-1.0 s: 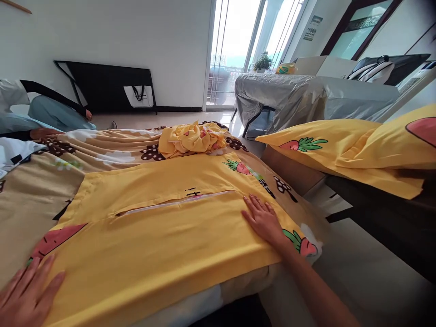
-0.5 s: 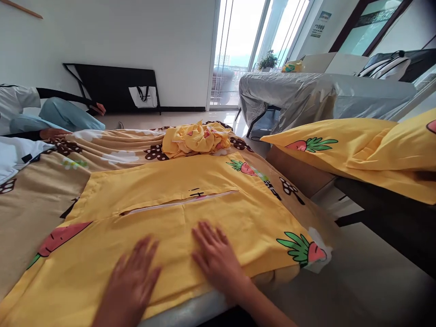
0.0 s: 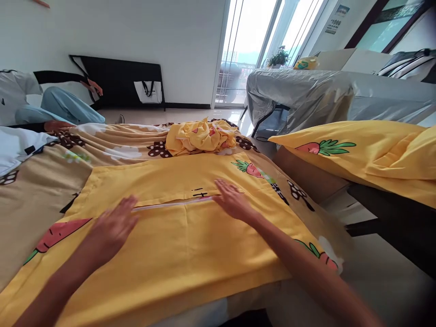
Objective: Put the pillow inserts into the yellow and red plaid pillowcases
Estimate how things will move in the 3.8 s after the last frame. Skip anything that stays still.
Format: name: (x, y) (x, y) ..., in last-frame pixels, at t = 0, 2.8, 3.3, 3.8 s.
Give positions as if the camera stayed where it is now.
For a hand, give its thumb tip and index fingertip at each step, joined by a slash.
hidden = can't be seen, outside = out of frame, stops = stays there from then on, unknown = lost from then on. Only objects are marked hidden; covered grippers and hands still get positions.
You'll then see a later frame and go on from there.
yellow carrot-print pillowcase: (174, 227) (180, 213) (185, 220) (186, 222)
right hand: (215, 197)/(215, 184) (264, 191)/(261, 182) (182, 230)/(183, 218) (182, 219)/(181, 221)

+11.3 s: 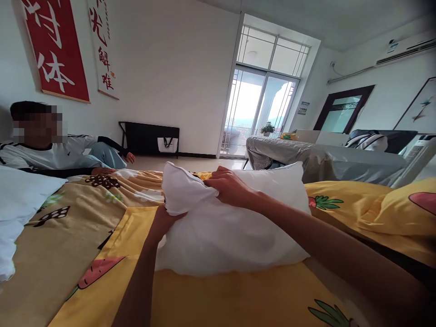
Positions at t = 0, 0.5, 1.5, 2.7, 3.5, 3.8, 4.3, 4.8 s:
white pillow insert: (235, 223) (254, 220) (249, 217) (241, 216) (234, 222) (238, 217) (243, 216) (244, 215)
left hand: (184, 212)/(178, 206) (167, 224)/(169, 223) (167, 216)/(168, 216) (194, 209)/(186, 219) (183, 213)/(179, 213) (189, 221)/(180, 222) (196, 218)/(191, 214) (198, 215)/(191, 197)
right hand: (217, 190)/(211, 195) (215, 245)/(198, 238) (189, 259)/(184, 234) (213, 230)/(203, 212) (199, 252)/(194, 251) (203, 229)/(194, 216) (201, 209)/(198, 209) (205, 203)/(202, 206)

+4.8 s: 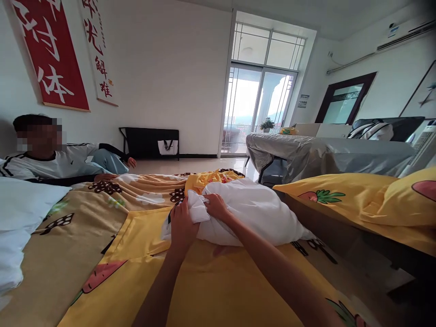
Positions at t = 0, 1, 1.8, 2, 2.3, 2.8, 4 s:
yellow carrot-print pillowcase: (204, 274) (204, 274) (208, 277) (206, 276) (200, 269) hidden (201, 293)
white pillow insert: (242, 213) (241, 216) (305, 186) (302, 230) (275, 217) (246, 219) (253, 225)
left hand: (196, 216)/(188, 199) (198, 222)/(197, 221) (211, 263)/(213, 257) (213, 275)/(215, 263) (209, 283)/(214, 272) unknown
right hand: (203, 203)/(201, 207) (218, 211)/(219, 210) (288, 159)/(290, 145) (260, 180)/(259, 171) (238, 168)/(233, 163) (220, 213)/(213, 213) (208, 223)/(193, 224)

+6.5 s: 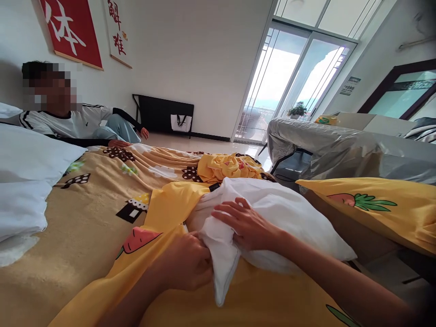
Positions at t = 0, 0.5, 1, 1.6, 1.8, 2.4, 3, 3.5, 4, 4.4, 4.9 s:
yellow carrot-print pillowcase: (191, 286) (205, 265) (209, 278) (215, 289) (231, 306) (250, 311) (221, 300) (207, 292) (210, 299) (222, 284) (206, 282)
white pillow insert: (266, 223) (269, 220) (273, 221) (271, 224) (273, 225) (283, 224) (283, 237) (287, 243) stops
left hand: (212, 270)/(207, 276) (213, 292)/(206, 292) (206, 239)/(198, 252) (217, 252)/(202, 266) (234, 287)/(214, 293) (236, 278)/(233, 284) (196, 262)/(201, 248) (162, 282)/(150, 295) (190, 286)/(185, 257) (155, 244)/(155, 233) outside
right hand: (232, 229)/(210, 215) (212, 221)/(212, 214) (196, 238)/(199, 239) (256, 263)/(229, 239) (248, 243)/(224, 235) (230, 256)/(227, 253) (232, 277)/(220, 273) (245, 314)/(242, 300) outside/(229, 295) (282, 312)/(284, 305) outside/(269, 321)

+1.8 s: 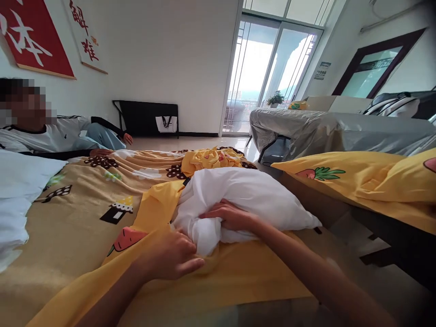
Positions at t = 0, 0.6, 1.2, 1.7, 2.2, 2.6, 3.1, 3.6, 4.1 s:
yellow carrot-print pillowcase: (198, 272) (209, 272) (190, 270) (182, 268) (179, 270) (190, 257) (174, 256) (182, 246) (164, 254)
white pillow insert: (242, 204) (250, 202) (248, 212) (245, 216) (245, 216) (245, 216) (245, 216) (245, 216) (249, 215)
left hand: (201, 258)/(184, 265) (199, 248)/(195, 253) (166, 243)/(173, 231) (140, 265)/(133, 280) (163, 264)/(162, 243) (130, 234)/(132, 225) outside/(125, 325) (176, 273)/(172, 277) (191, 283)/(195, 294)
right hand: (219, 223)/(198, 219) (204, 236)/(203, 234) (204, 252)/(194, 251) (213, 279)/(212, 268) (215, 297)/(191, 262) (239, 270)/(242, 265) (214, 286)/(225, 277) (226, 220)/(219, 211) (195, 241)/(177, 235)

